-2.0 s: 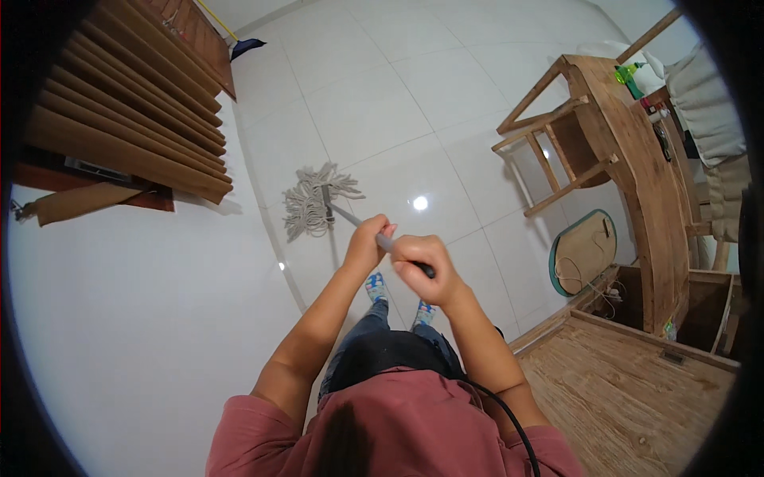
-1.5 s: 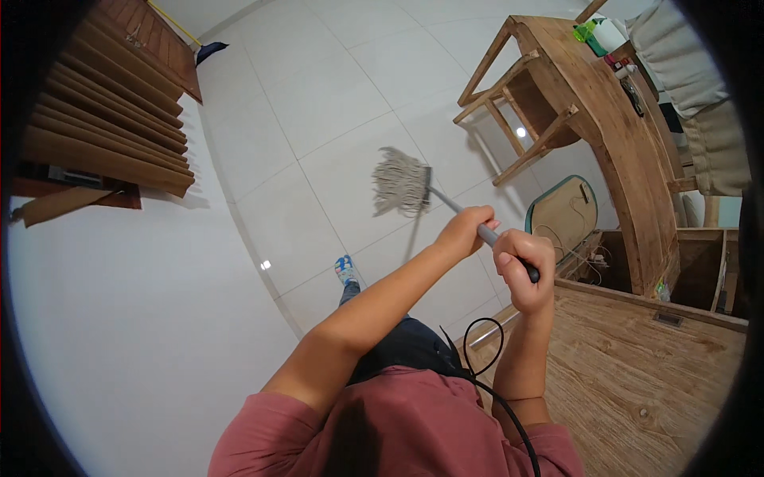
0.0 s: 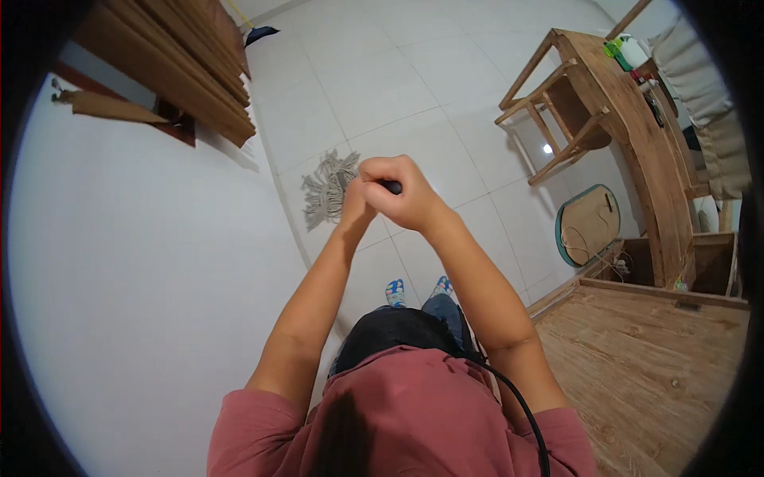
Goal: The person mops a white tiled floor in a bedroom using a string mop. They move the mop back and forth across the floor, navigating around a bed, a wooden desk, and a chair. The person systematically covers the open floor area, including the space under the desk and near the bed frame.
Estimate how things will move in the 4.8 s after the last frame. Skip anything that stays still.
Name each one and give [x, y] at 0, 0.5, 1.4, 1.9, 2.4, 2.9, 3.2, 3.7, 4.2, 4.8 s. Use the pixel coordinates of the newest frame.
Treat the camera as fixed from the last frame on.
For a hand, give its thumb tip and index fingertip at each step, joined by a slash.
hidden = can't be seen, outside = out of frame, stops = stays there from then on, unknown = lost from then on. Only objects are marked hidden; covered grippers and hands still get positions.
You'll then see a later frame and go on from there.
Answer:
string mop with gray handle: [340, 186] [505, 189] [518, 222] [394, 272] [473, 231] [532, 167] [477, 114] [410, 74] [495, 58] [571, 136]
left hand: [386, 183]/[387, 182] [528, 223]/[526, 221] [536, 244]/[527, 252] [424, 265]/[418, 270] [516, 254]/[507, 254] [542, 209]/[535, 209] [492, 161]/[485, 163] [427, 107]/[421, 110] [521, 114]/[515, 114] [573, 201]/[568, 195]
right hand: [370, 189]/[385, 189] [538, 220]/[547, 230] [577, 287]/[581, 288] [456, 319]/[464, 315] [535, 311]/[545, 309] [553, 228]/[563, 227] [523, 178]/[532, 176] [452, 95]/[463, 98] [543, 85]/[547, 94] [601, 144]/[598, 151]

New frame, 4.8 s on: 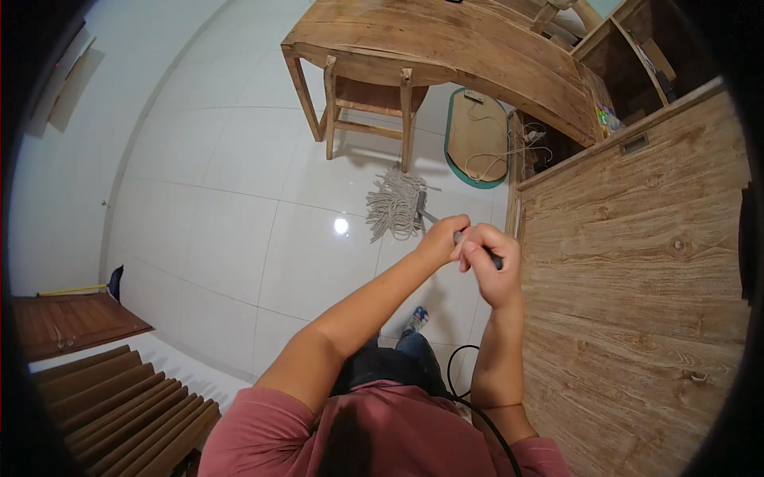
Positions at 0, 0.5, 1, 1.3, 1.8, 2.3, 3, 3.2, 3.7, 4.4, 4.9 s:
string mop with gray handle: [415, 207] [374, 226] [474, 272] [543, 300] [520, 316] [393, 330] [549, 358] [553, 364] [472, 387] [336, 383] [340, 302]
left hand: [470, 240]/[461, 238] [401, 243]/[390, 248] [502, 281]/[498, 271] [552, 320]/[556, 312] [514, 333]/[510, 330] [432, 326]/[423, 322] [562, 367]/[555, 366] [563, 375]/[555, 374] [508, 383]/[499, 383] [411, 366]/[402, 370] [426, 297]/[414, 301]
right hand: [465, 243]/[468, 256] [417, 298]/[429, 299] [543, 323]/[544, 326] [579, 338]/[579, 342] [523, 391]/[527, 394] [463, 383]/[467, 382] [577, 414]/[577, 418] [570, 418]/[572, 421] [525, 453]/[529, 449] [418, 452]/[423, 450] [414, 380]/[427, 379]

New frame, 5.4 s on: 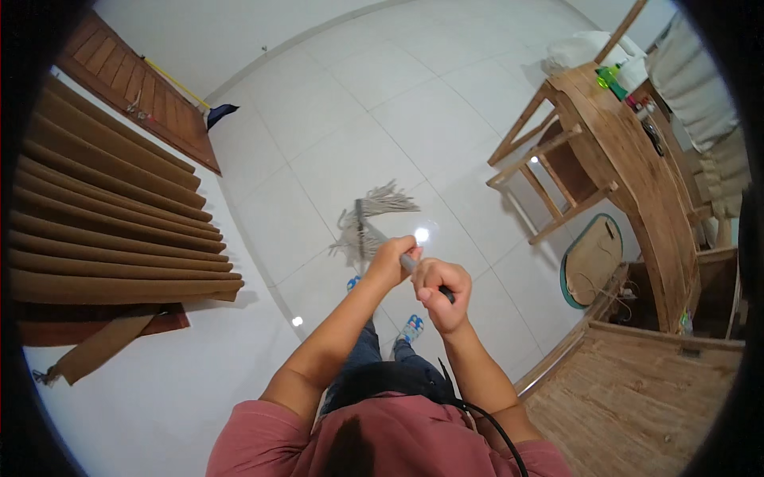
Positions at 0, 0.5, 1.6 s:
string mop with gray handle: [363, 223] [260, 168] [270, 82]
left hand: [419, 250]/[410, 255] [323, 192]/[316, 199] [306, 111]/[302, 114]
right hand: [417, 291]/[433, 297] [309, 199]/[321, 201] [294, 90]/[297, 91]

